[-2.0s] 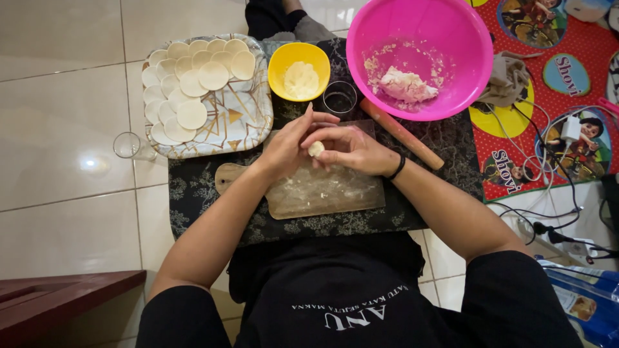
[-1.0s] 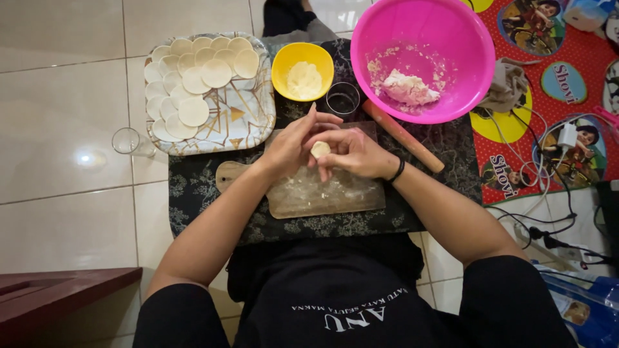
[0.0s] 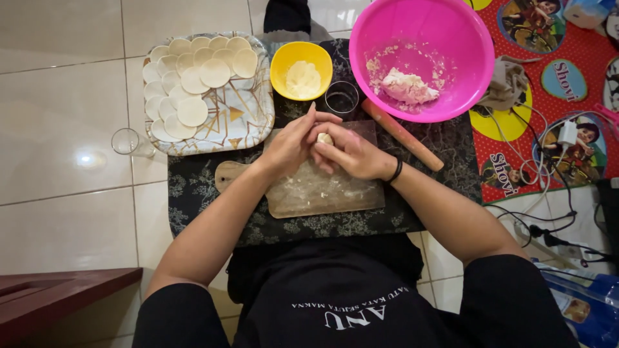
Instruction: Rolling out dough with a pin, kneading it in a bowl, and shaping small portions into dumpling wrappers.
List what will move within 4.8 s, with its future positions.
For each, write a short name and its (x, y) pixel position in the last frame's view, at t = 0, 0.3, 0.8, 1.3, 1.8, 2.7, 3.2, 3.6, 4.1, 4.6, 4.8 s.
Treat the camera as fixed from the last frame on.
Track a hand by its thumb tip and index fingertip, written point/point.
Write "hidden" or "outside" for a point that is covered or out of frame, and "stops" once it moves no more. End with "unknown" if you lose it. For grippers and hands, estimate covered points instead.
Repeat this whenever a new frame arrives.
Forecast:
small piece of dough: (324, 139) (323, 139) (327, 145) hidden hidden hidden hidden hidden (317, 154) (324, 152) (318, 147)
right hand: (318, 145)/(308, 144) (318, 146)/(306, 143) (316, 148)/(303, 151) (324, 137)/(323, 161) (321, 142)/(322, 159) (314, 155)/(301, 155) (319, 156)/(307, 158) (317, 156)/(309, 159) (318, 163)/(305, 152) (315, 158)/(308, 160) (322, 142)/(302, 146)

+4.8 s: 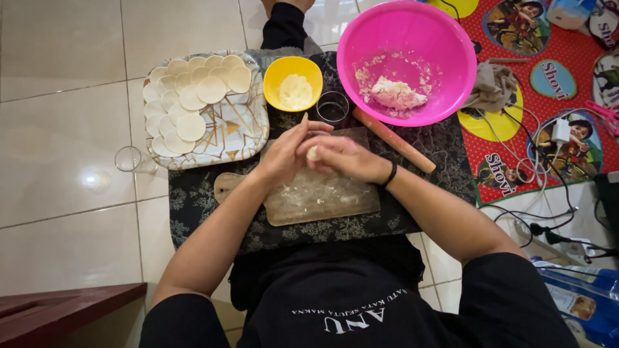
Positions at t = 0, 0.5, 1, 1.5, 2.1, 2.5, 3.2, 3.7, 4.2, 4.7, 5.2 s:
small piece of dough: (313, 154) (312, 161) (313, 163) (312, 164) (311, 166) (310, 167) hidden hidden (319, 160) (316, 160) (313, 166)
right hand: (318, 148)/(298, 153) (313, 163)/(300, 160) (313, 161)/(301, 162) (311, 181)/(300, 168) (315, 155)/(309, 169) (314, 167)/(299, 166) (313, 174)/(305, 173) (313, 173)/(305, 173) (314, 167)/(304, 170) (313, 173)/(301, 167) (311, 177)/(304, 163)

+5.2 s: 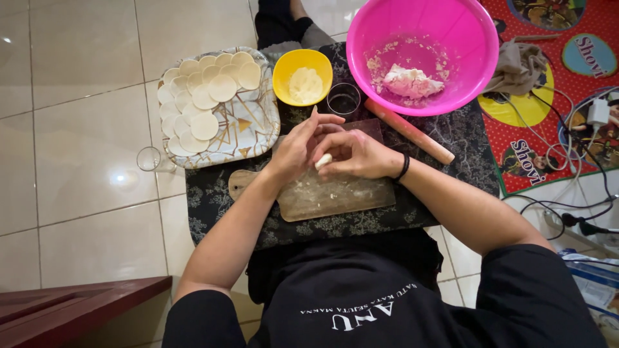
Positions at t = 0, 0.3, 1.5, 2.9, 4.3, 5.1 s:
small piece of dough: (323, 161) (322, 161) (321, 166) (328, 133) (322, 140) (326, 139)
left hand: (314, 110)/(341, 117) (312, 109)/(341, 117) (314, 112)/(341, 119) (329, 141)/(325, 123) (327, 142)/(323, 133) (329, 138)/(330, 125)
right hand: (322, 172)/(314, 159) (322, 173)/(309, 157) (323, 174)/(317, 162) (323, 147)/(328, 120) (324, 148)/(325, 133) (324, 146)/(331, 126)

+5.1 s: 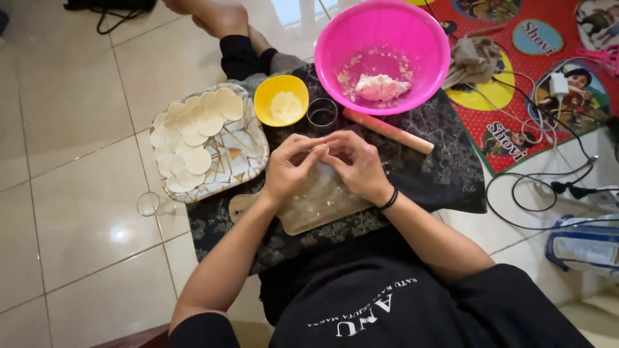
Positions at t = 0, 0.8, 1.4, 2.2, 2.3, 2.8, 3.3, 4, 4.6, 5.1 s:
small piece of dough: (322, 152) (319, 153) (313, 146) (309, 146) (311, 147) (316, 148) (313, 147) (313, 146) (321, 148) (318, 147)
left hand: (324, 150)/(323, 138) (321, 148)/(318, 144) (322, 149)/(319, 136) (313, 146)/(311, 133) (312, 145)/(312, 133) (314, 148)/(319, 136) (311, 148)/(314, 135) (315, 145)/(314, 134) (320, 151)/(316, 140) (323, 151)/(318, 143)
right hand: (321, 159)/(324, 139) (320, 161)/(322, 135) (321, 152)/(323, 144) (287, 195)/(276, 199) (273, 264)/(266, 264) (285, 347)/(290, 346) (267, 336)/outside (332, 182)/(293, 191) (325, 155)/(328, 141) (321, 157)/(322, 146)

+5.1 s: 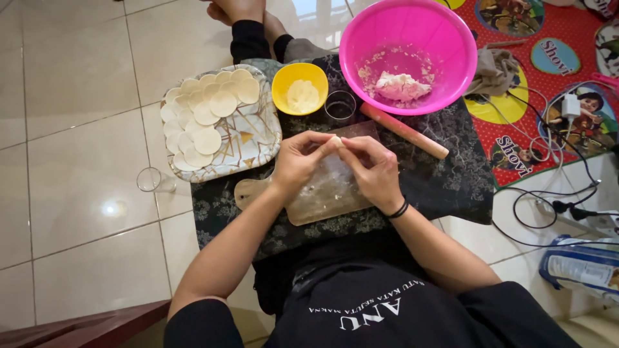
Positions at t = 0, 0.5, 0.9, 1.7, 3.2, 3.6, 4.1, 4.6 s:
left hand: (340, 145)/(335, 137) (339, 143)/(334, 128) (340, 146)/(334, 138) (336, 140)/(333, 121) (335, 143)/(332, 136) (342, 144)/(339, 131) (339, 142)/(337, 136) (344, 150)/(339, 140)
right hand: (338, 151)/(340, 140) (341, 148)/(344, 136) (339, 151)/(341, 135) (331, 155)/(344, 126) (333, 153)/(335, 138) (337, 152)/(343, 137) (333, 154)/(338, 135) (337, 157)/(343, 136)

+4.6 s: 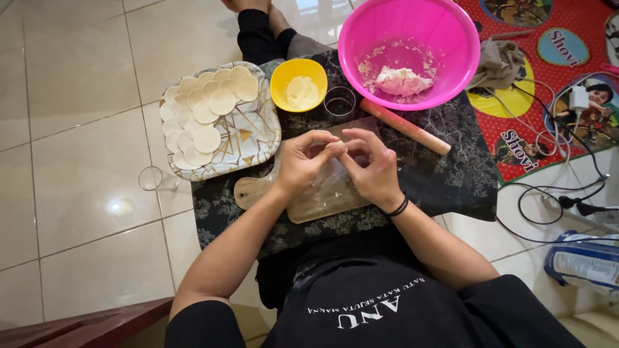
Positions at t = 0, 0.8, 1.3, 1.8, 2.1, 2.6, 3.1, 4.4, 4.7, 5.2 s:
left hand: (344, 148)/(339, 138) (340, 145)/(335, 140) (338, 143)/(335, 133) (342, 145)/(340, 137) (340, 142)/(338, 133) (337, 140)/(338, 127) (335, 142)/(331, 140) (332, 138)/(327, 129) (336, 141)/(332, 128) (339, 141)/(335, 130)
right hand: (337, 155)/(342, 134) (338, 156)/(343, 133) (338, 154)/(340, 124) (337, 155)/(341, 126) (335, 160)/(341, 119) (337, 154)/(345, 119) (332, 155)/(334, 125) (337, 152)/(344, 121) stops

